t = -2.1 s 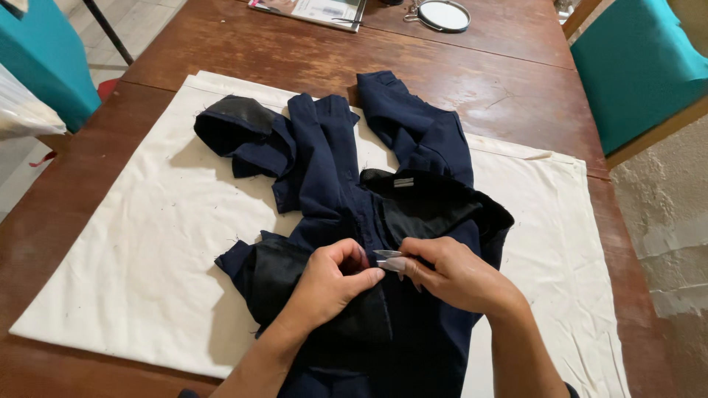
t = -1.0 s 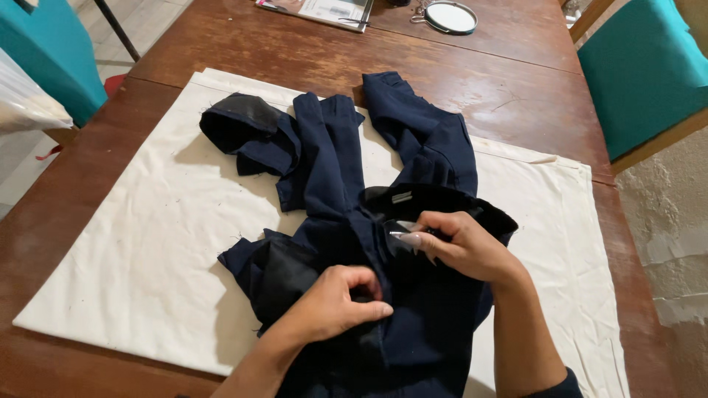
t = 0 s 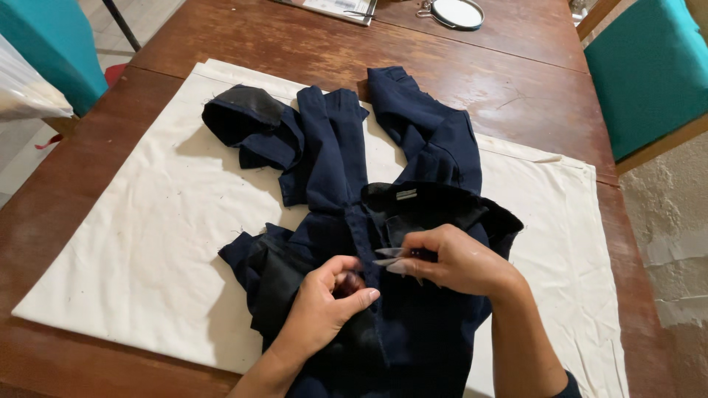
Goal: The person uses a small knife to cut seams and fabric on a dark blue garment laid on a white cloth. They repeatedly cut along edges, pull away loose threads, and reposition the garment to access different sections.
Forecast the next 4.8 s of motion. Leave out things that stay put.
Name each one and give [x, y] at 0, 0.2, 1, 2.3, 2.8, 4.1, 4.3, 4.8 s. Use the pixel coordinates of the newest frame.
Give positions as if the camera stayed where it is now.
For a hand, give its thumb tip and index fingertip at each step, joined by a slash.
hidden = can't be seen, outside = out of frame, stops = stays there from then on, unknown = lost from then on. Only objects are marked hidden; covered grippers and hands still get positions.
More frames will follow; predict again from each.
dark blue garment: [376, 234] [375, 235] [371, 235] [357, 238] [357, 219] [358, 225] [356, 229] [357, 236]
small dark-handled thread snips: [400, 255] [401, 262] [387, 268] [372, 226] [372, 229] [370, 198] [373, 207] [371, 216]
left hand: [377, 293]/[369, 269] [375, 292]/[371, 269] [371, 293]/[364, 267] [369, 301]/[364, 269] [360, 250]/[360, 234] [362, 262]/[350, 226] [359, 260]/[350, 224] [360, 258]/[345, 220]
right hand: [397, 267]/[411, 274] [393, 274]/[408, 281] [382, 285]/[397, 286] [365, 236]/[382, 243] [365, 241]/[380, 248] [364, 208]/[367, 217] [365, 219]/[383, 223] [362, 230]/[380, 233]

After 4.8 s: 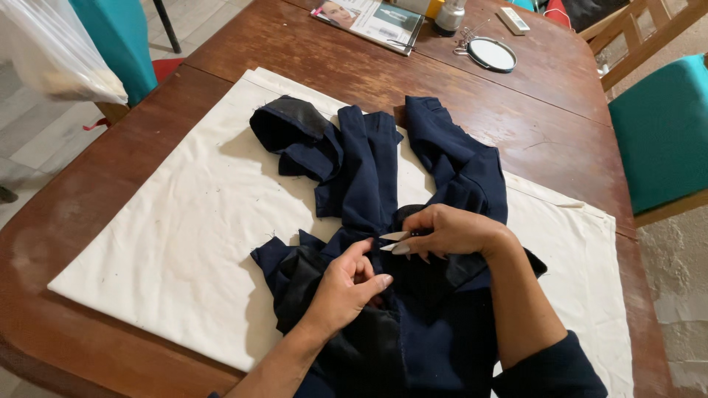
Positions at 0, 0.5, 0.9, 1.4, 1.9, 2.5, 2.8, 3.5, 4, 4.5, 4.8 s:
dark blue garment: [389, 254] [406, 257] [415, 254] [421, 241] [418, 240] [415, 239] [415, 236] [411, 236] [409, 235] [418, 248] [417, 245]
small dark-handled thread snips: [407, 238] [427, 308] [395, 378] [391, 394] [402, 342] [402, 342] [403, 342] [404, 338] [404, 338] [439, 351] [476, 341]
clump of loose blue thread: hidden hidden hidden hidden [376, 237] [370, 225] [336, 215] [267, 195] stops
left hand: [390, 277]/[376, 237] [393, 254]/[376, 270] [399, 231]/[382, 242] [404, 193]/[399, 239] [386, 232]/[377, 254] [355, 198]/[358, 208] [275, 170]/[308, 179] [270, 267]/[266, 222] [244, 319]/[242, 266] [379, 326]/[376, 310] [401, 300]/[399, 278]
right hand: [396, 249]/[413, 255] [416, 338]/[438, 330] [398, 396]/[415, 377] outside/[403, 395] [395, 342]/[407, 342] [393, 339]/[408, 343] [389, 335]/[407, 341] [407, 345]/[407, 339] [400, 338]/[407, 339] [417, 363]/[435, 360] [448, 341]/[452, 346]

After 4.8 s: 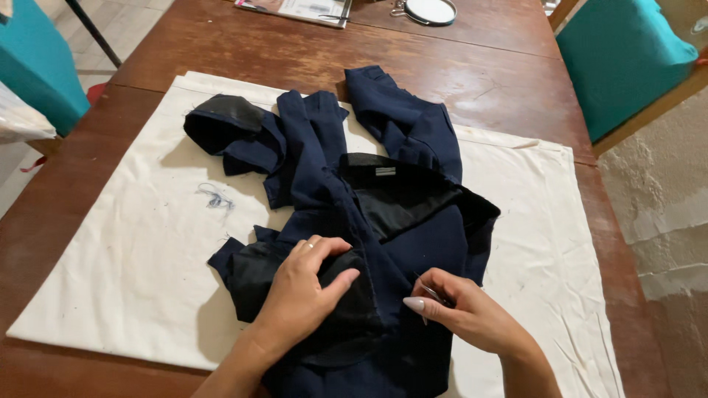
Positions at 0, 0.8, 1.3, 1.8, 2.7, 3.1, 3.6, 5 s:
dark blue garment: [363, 216] [363, 223] [364, 222] [361, 223] [368, 212] [355, 244] [380, 226] [373, 248]
small dark-handled thread snips: [436, 295] [430, 278] [425, 284] [438, 288] [423, 234] [334, 210] [481, 201] [466, 357]
left hand: [354, 272]/[350, 251] [354, 274]/[359, 274] [357, 263]/[351, 262] [331, 268]/[335, 274] [357, 261]/[355, 267] [331, 272]/[331, 269] [291, 163]/[306, 184] [383, 279]/[389, 278]
right hand: [408, 301]/[415, 305] [421, 286]/[410, 269] [405, 297]/[420, 298] [415, 301]/[435, 306] [403, 247]/[415, 253] [348, 230]/[329, 194] [462, 199]/[454, 177] [450, 359]/[444, 343]

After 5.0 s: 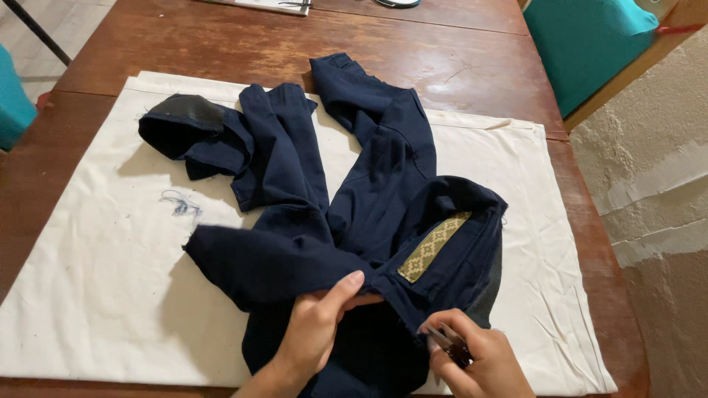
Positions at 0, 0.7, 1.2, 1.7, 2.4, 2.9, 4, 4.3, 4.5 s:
small dark-handled thread snips: [449, 345] [420, 309] [457, 277] [384, 293] [426, 348] [419, 343] [403, 335] stops
left hand: [359, 274]/[366, 273] [362, 270]/[377, 289] [361, 291]/[376, 317] [358, 289]/[366, 314] [373, 311]/[384, 325] [385, 320]/[381, 322] [387, 323]/[385, 325] [377, 331]/[390, 318] [384, 329]/[382, 313]
right hand: [434, 348]/[427, 333] [392, 312]/[411, 284] [428, 271]/[429, 272] [377, 304]/[384, 306] [417, 324]/[398, 350] [412, 327]/[407, 365] [405, 330]/[409, 363] [404, 331]/[410, 364] [408, 338]/[410, 369]

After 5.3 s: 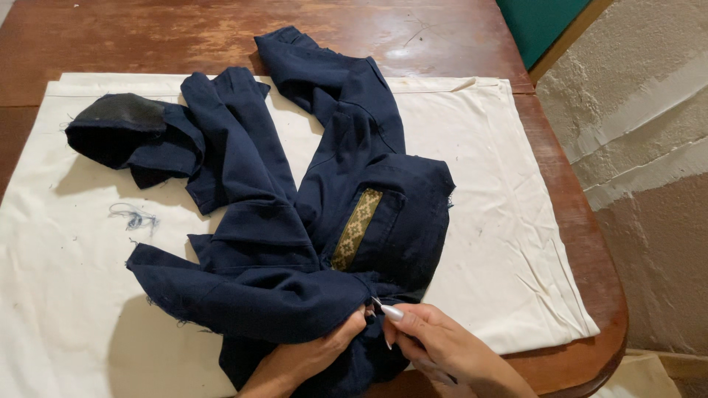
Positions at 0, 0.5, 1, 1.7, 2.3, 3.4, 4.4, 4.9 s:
left hand: [361, 321]/[370, 300] [356, 300]/[367, 318] [356, 303]/[363, 305] [356, 305]/[362, 306] [354, 303]/[352, 315] [356, 302]/[361, 305] [352, 300]/[365, 315] [353, 300]/[365, 321]
right hand: [390, 312]/[392, 344] [394, 295]/[394, 321] [380, 321]/[390, 345] [379, 314]/[386, 343] [377, 317]/[386, 344] [385, 301]/[389, 341] [390, 297]/[393, 329] [383, 299]/[386, 337]

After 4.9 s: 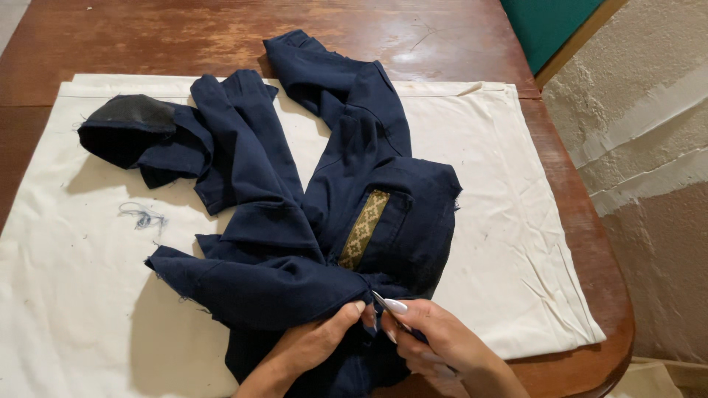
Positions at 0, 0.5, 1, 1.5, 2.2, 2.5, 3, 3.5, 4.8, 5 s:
small dark-handled thread snips: [391, 311] [383, 307] [378, 306] [378, 306] [388, 319] [380, 312] [379, 312] [423, 303] [387, 317] [400, 332]
left hand: [359, 301]/[371, 321] [358, 303]/[367, 302] [357, 302]/[362, 309] [356, 301]/[359, 308] [355, 303]/[364, 321] [355, 303]/[358, 319] [355, 304]/[353, 320] [350, 309]/[359, 330] [338, 302]/[338, 345] [340, 298]/[340, 345]
right hand: [389, 299]/[391, 338] [386, 306]/[393, 335] [382, 306]/[385, 337] [382, 307]/[377, 336] [385, 309]/[381, 340] [382, 307]/[377, 344] [383, 314]/[377, 343] [419, 295]/[396, 295] [360, 329]/[374, 314] [372, 325]/[385, 324]

